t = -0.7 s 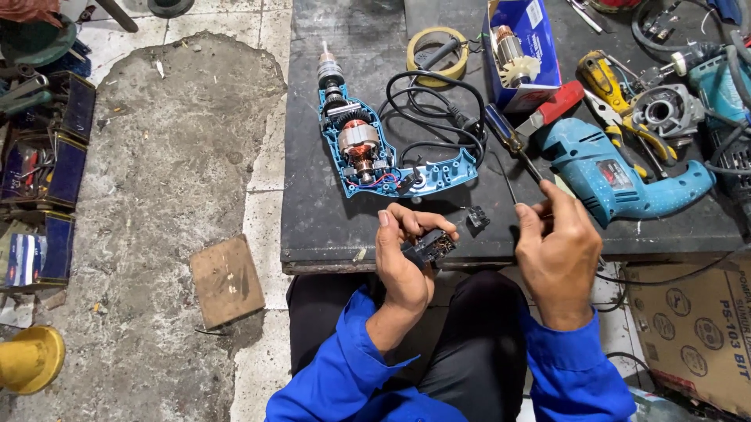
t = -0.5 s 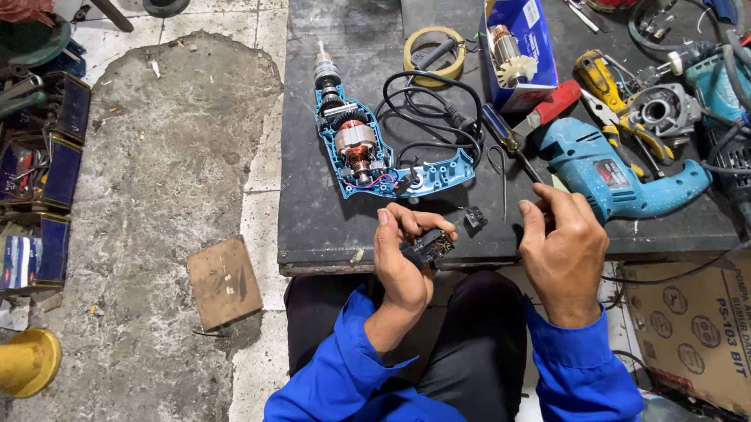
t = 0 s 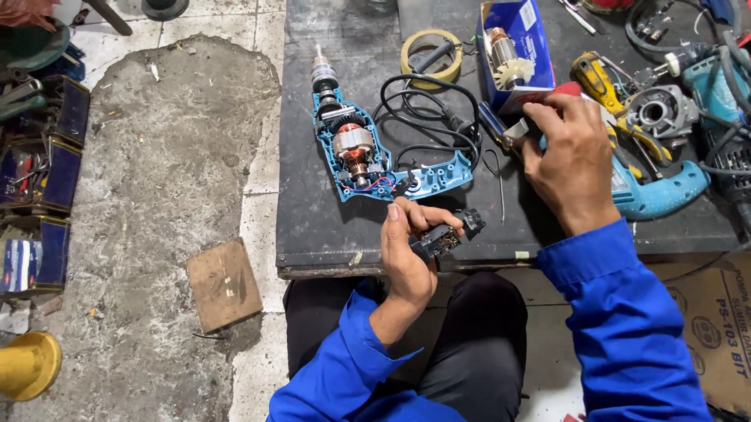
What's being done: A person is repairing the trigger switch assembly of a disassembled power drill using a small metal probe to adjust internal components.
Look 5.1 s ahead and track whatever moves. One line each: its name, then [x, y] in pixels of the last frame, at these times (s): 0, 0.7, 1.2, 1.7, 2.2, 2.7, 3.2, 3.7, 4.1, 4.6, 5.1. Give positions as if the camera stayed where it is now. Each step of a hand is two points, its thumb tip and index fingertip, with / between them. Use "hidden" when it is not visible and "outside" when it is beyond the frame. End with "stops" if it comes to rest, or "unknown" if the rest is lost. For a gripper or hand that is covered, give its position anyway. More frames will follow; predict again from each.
red utility knife: [556, 98] [564, 188] [556, 209] [589, 253] [589, 311] [568, 320] [542, 310] [535, 314] [539, 308] stops
right hand: [524, 139]/[528, 105] [584, 183]/[580, 167] [583, 184]/[568, 166] [575, 210]/[630, 202] [534, 278]/[539, 219] [502, 258]/[497, 236] [475, 255]/[480, 246] [466, 255]/[468, 248] stops

